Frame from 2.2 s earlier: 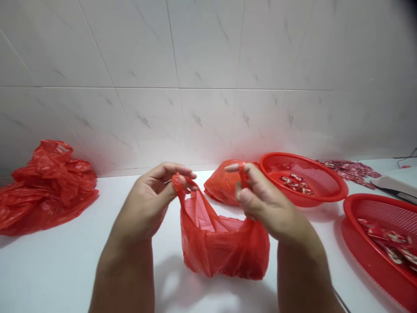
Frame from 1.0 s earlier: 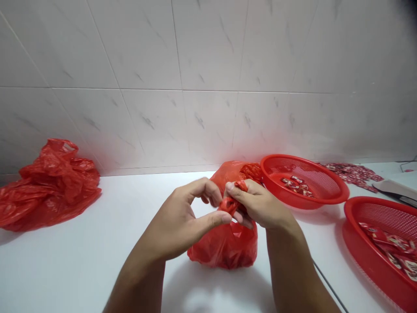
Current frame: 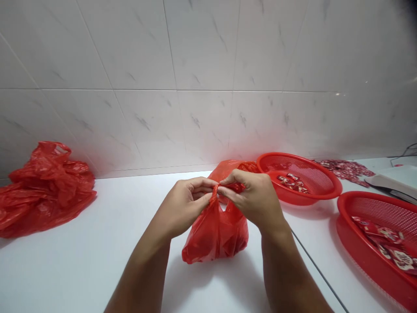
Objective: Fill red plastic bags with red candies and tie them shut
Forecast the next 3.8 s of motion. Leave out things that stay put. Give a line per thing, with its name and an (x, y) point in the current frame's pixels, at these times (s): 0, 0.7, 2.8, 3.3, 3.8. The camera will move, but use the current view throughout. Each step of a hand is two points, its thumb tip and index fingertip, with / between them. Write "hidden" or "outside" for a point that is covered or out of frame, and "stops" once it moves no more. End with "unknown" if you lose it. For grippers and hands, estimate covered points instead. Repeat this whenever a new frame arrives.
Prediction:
red plastic bag: (216, 230) (212, 217) (220, 266) hidden hidden
left hand: (220, 194)/(226, 191) (198, 190)/(196, 195) (194, 252)/(206, 258) unknown
right hand: (217, 187)/(223, 192) (230, 179)/(239, 190) (200, 195)/(197, 207) (195, 200)/(195, 212) (196, 199)/(195, 212)

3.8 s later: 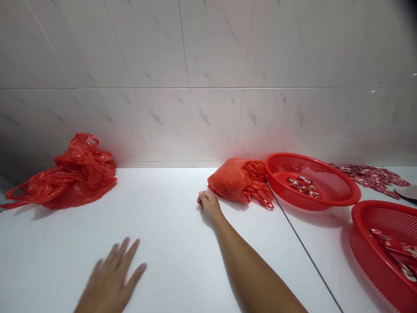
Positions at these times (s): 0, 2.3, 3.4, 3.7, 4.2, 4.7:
bundle of red plastic bags: (238, 180) (221, 173) (214, 170) (213, 171) (212, 172) (188, 170)
red plastic bag: hidden hidden (240, 180) (241, 186) (242, 194) (242, 201)
right hand: (200, 192)/(199, 204) (248, 195)/(248, 185) (255, 188)/(256, 179) (256, 190)/(253, 186) unknown

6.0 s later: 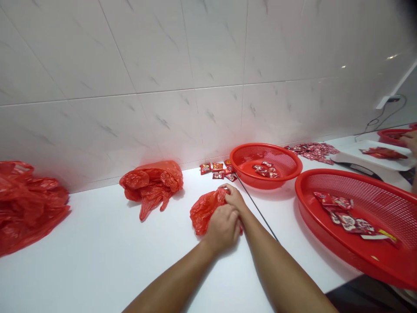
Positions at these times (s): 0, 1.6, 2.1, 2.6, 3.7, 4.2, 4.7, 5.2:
red plastic bag: (207, 211) (188, 216) (198, 225) (195, 225) (190, 231) (182, 234) (186, 232) (185, 228)
left hand: (237, 222)/(239, 218) (196, 236)/(185, 219) (194, 248)/(194, 217) (186, 228)/(188, 227) (180, 250)/(183, 220) (176, 257)/(178, 222) (176, 251)/(178, 220) (174, 246)/(175, 220)
right hand: (224, 195)/(219, 189) (194, 226)/(190, 223) (199, 237)/(204, 209) unknown

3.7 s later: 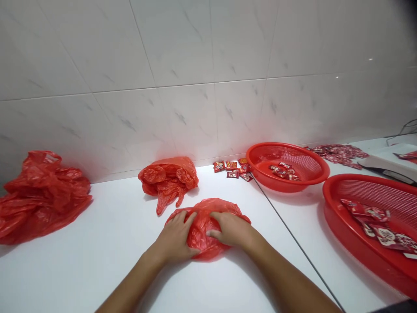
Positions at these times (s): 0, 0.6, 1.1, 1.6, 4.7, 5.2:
red plastic bag: (206, 228) (194, 230) (197, 230) (196, 226) (198, 229) (198, 229)
left hand: (197, 247)/(199, 216) (192, 253)/(192, 218) (192, 247)/(193, 217) (190, 242)/(190, 216) (196, 230)/(195, 212) (196, 229)/(195, 211)
right hand: (209, 237)/(209, 220) (204, 227)/(201, 227) (211, 245)/(210, 211) (216, 211)/(213, 207) unknown

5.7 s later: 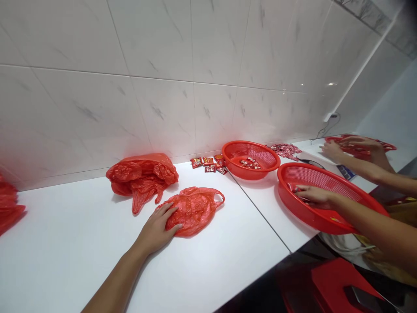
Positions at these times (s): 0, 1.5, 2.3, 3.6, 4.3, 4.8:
red plastic bag: (194, 210) (194, 210) (194, 210) (194, 210) (187, 218) (185, 212)
handful of red wrapped candies: (301, 196) (208, 206) (204, 204) (195, 209) (195, 211) (193, 206)
left hand: (179, 223)/(177, 207) (181, 233)/(179, 212) (180, 234)/(179, 212) (182, 235)/(177, 206) (164, 215)/(159, 208) (150, 212)/(151, 201)
right hand: (294, 190)/(299, 190) (202, 209)/(204, 204) (198, 197)/(203, 198) (200, 199)/(198, 193) (215, 202)/(218, 193) (228, 179)/(223, 181)

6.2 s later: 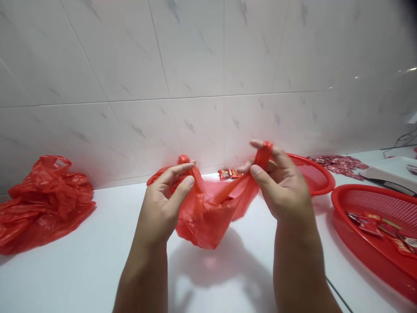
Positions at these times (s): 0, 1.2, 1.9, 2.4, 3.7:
red plastic bag: (208, 214) (222, 232) (218, 239) (221, 253) (214, 221)
right hand: (243, 168)/(242, 149) (238, 190)/(236, 190) (201, 219)/(216, 218) (211, 189)/(223, 215) (212, 188)/(199, 193)

